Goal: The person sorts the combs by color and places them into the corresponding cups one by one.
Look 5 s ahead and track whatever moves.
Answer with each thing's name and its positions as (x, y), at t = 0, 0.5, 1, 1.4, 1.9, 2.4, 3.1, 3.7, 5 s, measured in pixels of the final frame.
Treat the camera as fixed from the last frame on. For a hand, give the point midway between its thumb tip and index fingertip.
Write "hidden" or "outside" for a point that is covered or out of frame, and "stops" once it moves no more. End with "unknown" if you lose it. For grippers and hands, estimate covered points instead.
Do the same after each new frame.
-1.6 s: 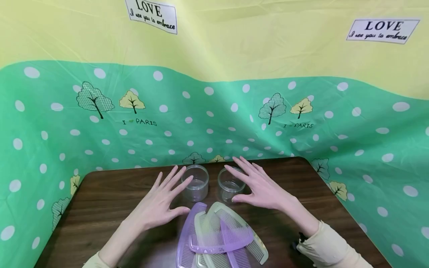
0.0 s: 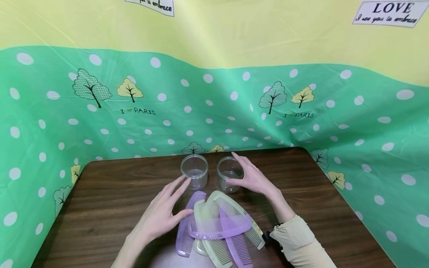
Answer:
purple comb: (221, 229) (221, 229) (221, 229) (230, 224) (234, 223) (236, 223) (232, 222) (229, 214) (229, 166)
clear plastic cup: (230, 174) (231, 174) (233, 176) (236, 178) (239, 179) (241, 182) (243, 185) stops
left hand: (197, 196) (208, 208) (225, 224) (231, 228) (234, 231) (234, 230) (227, 228) (227, 220) (231, 165)
right hand: (236, 167) (237, 168) (240, 170) (242, 172) (246, 174) (247, 176) (250, 178) stops

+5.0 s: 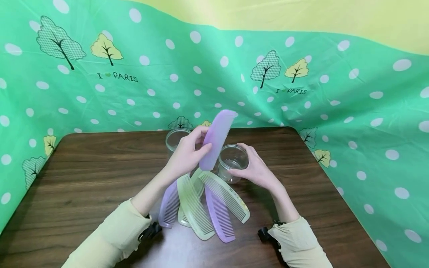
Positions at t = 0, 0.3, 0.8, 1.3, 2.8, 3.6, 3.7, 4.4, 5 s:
purple comb: (217, 138) (222, 129) (229, 129) (230, 133) (229, 153) stops
left hand: (219, 140) (224, 128) (233, 128) (233, 130) (228, 138) (208, 156) (205, 157) (187, 171) (181, 182)

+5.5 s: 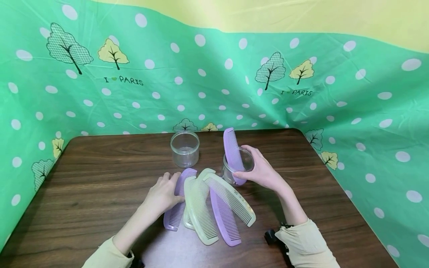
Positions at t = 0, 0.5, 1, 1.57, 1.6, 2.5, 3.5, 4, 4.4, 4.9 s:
purple comb: (177, 199) (178, 199) (177, 201) (177, 203) (177, 203) (183, 181) (211, 146) (222, 135) (228, 134) (229, 135)
left hand: (188, 188) (186, 188) (186, 191) (183, 194) (183, 193) (186, 172) (210, 141) (222, 131) (228, 131) (230, 133)

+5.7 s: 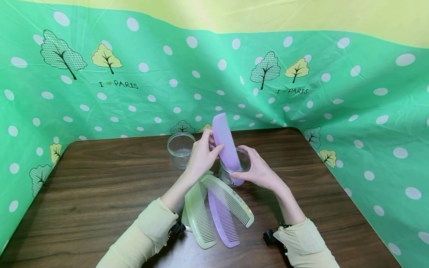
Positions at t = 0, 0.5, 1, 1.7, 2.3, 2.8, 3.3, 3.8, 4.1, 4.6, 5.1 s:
purple comb: (225, 143) (227, 148) (229, 152) stops
left hand: (227, 141) (228, 147) (230, 151) (229, 151) (219, 163) (221, 177) (222, 189) (225, 200) (226, 205) (230, 221) (231, 225)

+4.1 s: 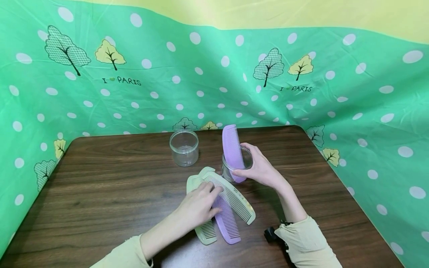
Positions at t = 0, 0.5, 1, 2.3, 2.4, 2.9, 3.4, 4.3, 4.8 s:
purple comb: (224, 213) (224, 213) (224, 215) (225, 214) (225, 214) (226, 213) (228, 211) (229, 208) (229, 202)
left hand: (228, 203) (232, 218) (232, 222) (236, 225) (236, 225) (237, 223) (238, 220) (238, 218) (236, 207)

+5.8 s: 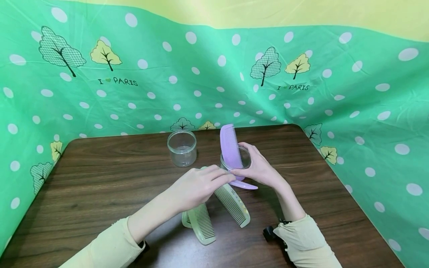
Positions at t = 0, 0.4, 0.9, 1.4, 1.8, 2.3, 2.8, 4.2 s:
purple comb: (229, 181) (229, 168) (231, 148) (232, 137) (231, 133) (228, 133) (228, 139) (230, 152)
left hand: (233, 180) (234, 169) (235, 149) (235, 136) (234, 129) (230, 128) (229, 133) (228, 148)

